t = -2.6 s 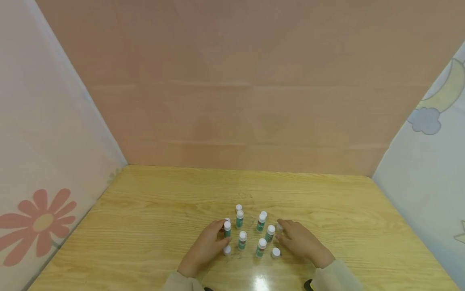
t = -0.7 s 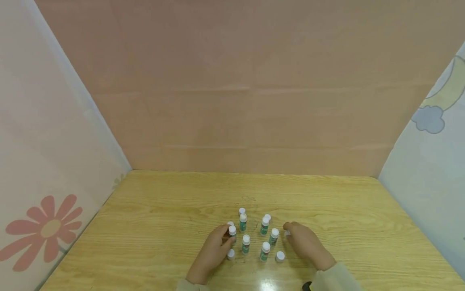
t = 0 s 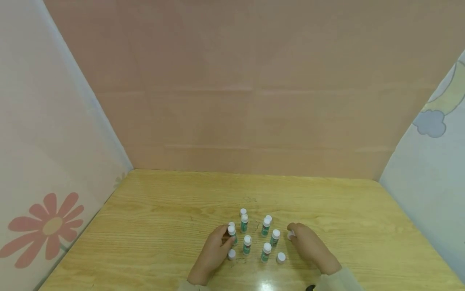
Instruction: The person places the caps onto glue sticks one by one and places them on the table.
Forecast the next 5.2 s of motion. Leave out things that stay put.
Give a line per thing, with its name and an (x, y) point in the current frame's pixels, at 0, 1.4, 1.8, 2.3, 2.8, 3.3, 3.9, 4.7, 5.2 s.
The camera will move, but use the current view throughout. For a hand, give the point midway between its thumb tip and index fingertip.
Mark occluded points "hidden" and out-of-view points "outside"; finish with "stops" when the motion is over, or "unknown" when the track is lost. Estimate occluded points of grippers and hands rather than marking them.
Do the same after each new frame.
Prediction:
white glue stick cap: (291, 234) (293, 228) (290, 231) (290, 231) (288, 231) (286, 233) (284, 234) (279, 235) (274, 235)
left hand: (239, 237) (237, 234) (236, 234) (236, 235) (236, 235) (236, 236) (242, 240) (245, 244) (247, 244)
right hand: (293, 238) (294, 233) (293, 235) (293, 236) (291, 237) (290, 238) (288, 239) (283, 239) (278, 239)

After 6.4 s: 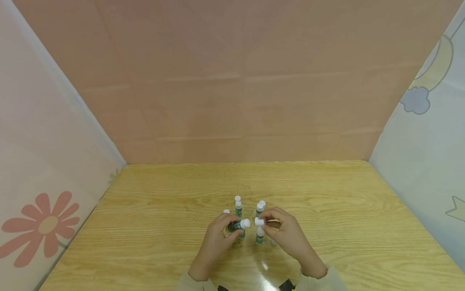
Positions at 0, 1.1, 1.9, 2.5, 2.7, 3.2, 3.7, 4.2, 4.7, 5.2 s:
green and white glue stick: (237, 226) (239, 227) (239, 229) (240, 231) (240, 230) (241, 231) (241, 232) stops
white glue stick cap: (259, 221) (258, 224) (256, 226) (254, 228) (254, 229) (253, 229) (253, 230) stops
left hand: (246, 231) (248, 233) (249, 234) (249, 236) (249, 236) (250, 237) stops
right hand: (265, 226) (262, 227) (261, 231) (260, 233) (259, 233) (259, 234) stops

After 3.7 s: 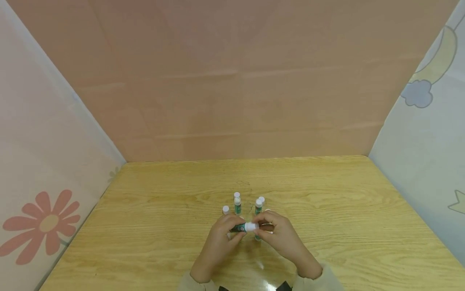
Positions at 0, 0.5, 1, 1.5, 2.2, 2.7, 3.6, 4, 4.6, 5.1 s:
green and white glue stick: (240, 228) (240, 228) (241, 229) (242, 230) (240, 231) (236, 230) (226, 228) (222, 226) (215, 224) (210, 225)
white glue stick cap: (251, 226) (250, 228) (251, 229) (252, 229) (250, 229) (247, 228) (233, 222) (227, 219) (219, 216) (213, 217)
left hand: (249, 234) (250, 235) (250, 235) (251, 235) (249, 236) (245, 235) (234, 231) (228, 229) (220, 227) (214, 227)
right hand: (256, 231) (255, 232) (255, 233) (256, 233) (260, 233) (265, 230) (272, 228) (278, 230) (282, 229) (286, 228)

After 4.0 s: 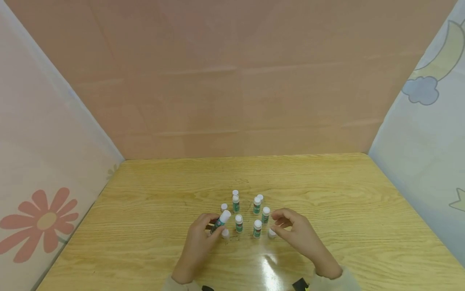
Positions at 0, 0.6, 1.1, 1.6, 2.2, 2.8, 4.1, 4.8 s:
green and white glue stick: (219, 223) (213, 221) (208, 222) (202, 229) (201, 229) (201, 229) (201, 228) (203, 224)
white glue stick cap: (225, 217) (217, 214) (211, 214) (205, 216) stops
left hand: (226, 226) (218, 224) (212, 225) (207, 227) (205, 229) (206, 229) (206, 222) (213, 218)
right hand: (276, 227) (280, 226) (284, 225) (285, 225) (285, 226) (285, 229) (282, 233) (281, 233)

